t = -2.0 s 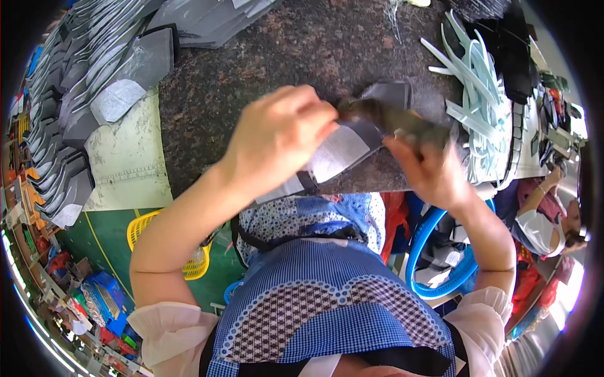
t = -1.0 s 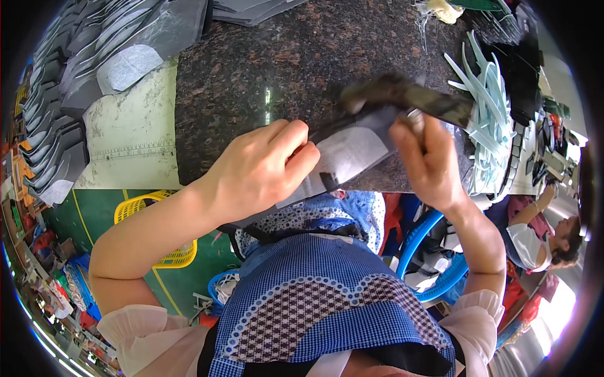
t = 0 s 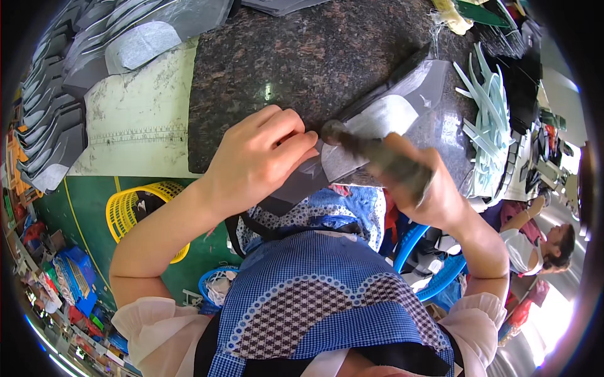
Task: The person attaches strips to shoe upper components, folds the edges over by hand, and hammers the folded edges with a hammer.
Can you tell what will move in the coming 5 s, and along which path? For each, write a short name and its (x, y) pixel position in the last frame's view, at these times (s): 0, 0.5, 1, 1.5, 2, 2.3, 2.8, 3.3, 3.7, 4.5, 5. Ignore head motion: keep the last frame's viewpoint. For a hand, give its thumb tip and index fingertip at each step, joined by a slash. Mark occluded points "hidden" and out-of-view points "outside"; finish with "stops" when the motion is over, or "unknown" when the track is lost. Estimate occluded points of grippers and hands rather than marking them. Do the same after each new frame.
metal hammer with wooden handle: (382, 158) (399, 137) (379, 122) (376, 148) (482, 115) (474, 102) (474, 101) (434, 117) (433, 93) (311, 166) (323, 184)
gray shoe upper with pale patch: (363, 137) (364, 133) (349, 136) (366, 116) (443, 61) outside outside stops
gray shoe upper with pale patch: (142, 44) (142, 44) (142, 44) (142, 44) (142, 44) (142, 44) (181, 132) (336, 176) (316, 168) (285, 204) (153, 268)
left hand: (306, 154)/(313, 138) (291, 164)/(294, 143) (284, 164)/(272, 151) (278, 167)/(274, 163) (373, 82)/(402, 33) (332, 12)/outside (173, 146)/(168, 123) (315, 198)/(337, 168) (297, 210)/(323, 212) (285, 241)/(300, 250) (138, 252)/(111, 157)
right hand: (389, 151)/(391, 149) (372, 164)/(372, 157) (357, 169)/(354, 152) (344, 174)/(341, 155) (469, 122)/(457, 132) (464, 119)/(450, 125) (462, 120)/(452, 122) (446, 211)/(407, 143) (373, 173)/(400, 121) (335, 151)/(341, 134) (313, 223)/(317, 211)

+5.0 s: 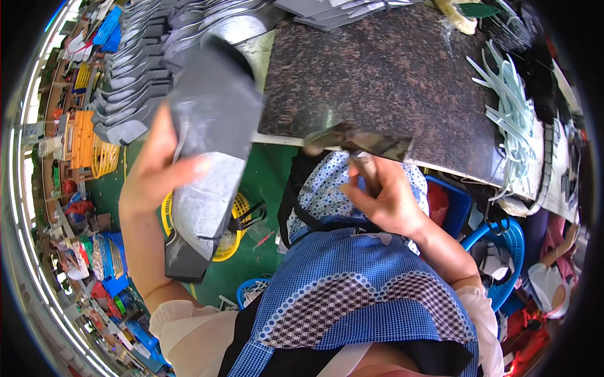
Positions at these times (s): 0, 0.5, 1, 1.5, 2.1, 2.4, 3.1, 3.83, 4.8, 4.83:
metal hammer with wooden handle: (361, 148) (505, 153) (461, 98) (464, 121) (444, 140) (455, 111) (450, 83) (419, 96) (425, 95) (413, 120)
gray shoe upper with pale patch: (210, 174) (355, 148) (369, 151) (384, 151) (382, 154) (375, 138) (381, 134) (375, 139) (393, 117) (394, 117)
left hand: (208, 144)/(209, 88) (407, 116)/(400, 99) (402, 115)/(405, 103) (392, 122)/(399, 110) (386, 126)/(392, 118) (389, 117)/(391, 106) (369, 129)/(370, 113) (345, 136)/(352, 127) (332, 142)/(339, 123) (330, 143)/(338, 125)
right hand: (352, 185)/(355, 171) (489, 165)/(485, 150) (450, 116)/(455, 109) (452, 140)/(442, 127) (444, 131)/(443, 123) (445, 123)/(448, 115) (432, 123)/(434, 117) (414, 121)/(419, 117) (400, 129)/(404, 130) (396, 132)/(401, 132)

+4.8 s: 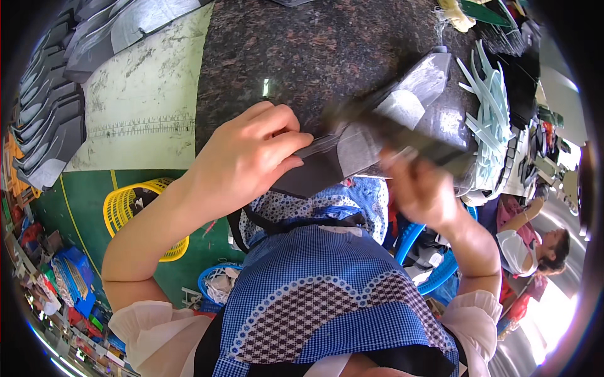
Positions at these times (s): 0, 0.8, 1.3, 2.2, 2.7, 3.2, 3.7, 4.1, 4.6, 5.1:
metal hammer with wooden handle: (401, 139) (397, 145) (389, 131) (482, 108) (479, 102) (451, 82) (438, 116) (440, 105) (435, 131) (432, 139)
gray shoe upper with pale patch: (376, 130) (361, 140) (366, 128) outside outside outside outside outside hidden hidden
gray shoe upper with pale patch: (151, 17) (151, 17) (151, 17) (151, 17) (160, 20) (311, 172) (325, 143) (346, 149) (363, 151) (350, 157)
left hand: (295, 164)/(307, 143) (286, 165)/(275, 154) (281, 165)/(270, 163) outside (153, 43)/(135, 37) (308, 193)/(347, 134) (375, 107)/(381, 83) (376, 110)/(384, 100) (359, 125)/(376, 112) (350, 132)/(361, 120)
right hand: (379, 153)/(384, 151) (364, 161)/(363, 164) (374, 160)/(383, 155) (474, 122)/(462, 127) (466, 116)/(460, 121) (419, 132)/(417, 109) (431, 146)/(437, 131) (435, 125)/(440, 114) (426, 145)/(427, 127) (420, 148)/(420, 135)

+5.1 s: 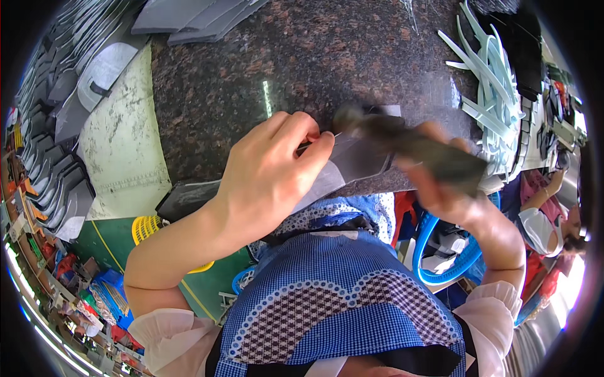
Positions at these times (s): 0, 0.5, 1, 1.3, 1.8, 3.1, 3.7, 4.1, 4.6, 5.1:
metal hammer with wooden handle: (413, 146) (391, 159) (408, 151) (341, 206) (442, 41) (340, 164) (326, 200) (340, 151) (476, 81) (465, 71)
gray shoe upper with pale patch: (319, 184) (322, 180) (299, 187) (283, 196) (333, 151) (339, 132) (330, 140) (339, 123) hidden outside
gray shoe upper with pale patch and black tab: (104, 75) (104, 75) (104, 75) (104, 75) (104, 75) (104, 75) (104, 75) (104, 75) (104, 75) (129, 57)
left hand: (316, 157)/(324, 142) (295, 172)/(314, 146) (281, 178)/(282, 168) (270, 184)/(258, 179) (305, 151)/(296, 147) (256, 193)/(256, 174) (254, 200)/(247, 195) (253, 200)/(244, 194) unknown
right hand: (400, 158)/(398, 144) (387, 175)/(391, 169) (385, 160)/(383, 156) (342, 204)/(341, 186) (419, 83)/(419, 101) (328, 191)/(339, 184) (321, 209)/(312, 193) (337, 170)/(349, 164) (466, 99)/(455, 112) (454, 105)/(459, 90)

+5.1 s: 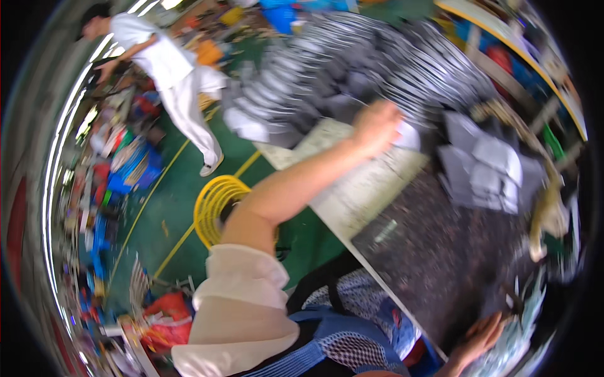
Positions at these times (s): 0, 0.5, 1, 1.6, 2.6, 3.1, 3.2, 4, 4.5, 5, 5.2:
metal hammer with wooden handle: (512, 302) (504, 299) (494, 295) (495, 297) (486, 298) (446, 319) (498, 284) (458, 297) (460, 303) (430, 306) (474, 278)
gray shoe upper with pale patch and black tab: (401, 135) (380, 167) (403, 288) (412, 293) (408, 298) (406, 298) (415, 294) (408, 292) (439, 291) (444, 288) (439, 289)
left hand: (399, 125)/(395, 114) (373, 177)/(374, 169) (430, 294)/(441, 284) (450, 285)/(458, 282) (423, 289)/(436, 283) (419, 281)/(429, 281) (428, 280)/(436, 278) (401, 277)/(409, 269) (425, 278)/(430, 270) (408, 276)/(417, 268) (395, 277)/(409, 270)
right hand: (491, 319)/(500, 312) (501, 307)/(488, 322) (460, 306)/(474, 297) (475, 314)/(480, 310) (462, 316)/(468, 305) (447, 318)/(457, 312) (455, 311)/(464, 309) (442, 303)/(445, 299) (454, 305)/(461, 298) (437, 305)/(444, 305) (447, 299)/(450, 297)

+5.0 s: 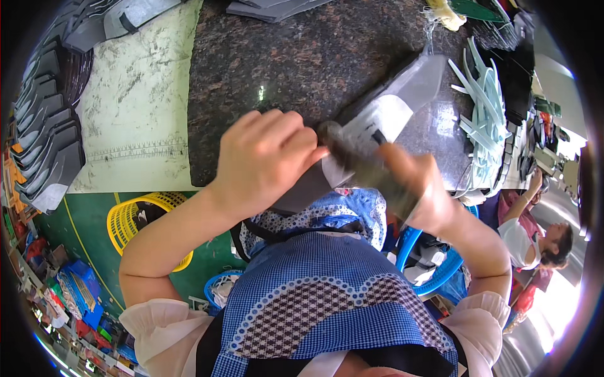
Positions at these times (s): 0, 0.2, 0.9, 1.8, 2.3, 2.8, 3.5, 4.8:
metal hammer with wooden handle: (368, 170) (404, 97) (346, 190) (473, 97) (472, 105) (467, 100) (466, 99) hidden
gray shoe upper with pale patch and black tab: (368, 132) (361, 138) (363, 132) (392, 128) outside stops
gray shoe upper with pale patch and black tab: (137, 14) (137, 14) (137, 14) (137, 14) (137, 14) (140, 29) (206, 188) (309, 127)
left hand: (306, 154)/(307, 139) (291, 171)/(299, 151) (271, 180)/(261, 168) (367, 164)/(401, 114) outside (131, 23)/(119, 7) (205, 222)/(187, 213) (253, 165)/(228, 131)
right hand: (377, 163)/(387, 156) (385, 147)/(387, 143) (340, 194)/(333, 178) (463, 112)/(454, 125) (464, 122)/(452, 129) (455, 117)/(448, 124) (451, 118)/(446, 124) (430, 44)/(445, 8)

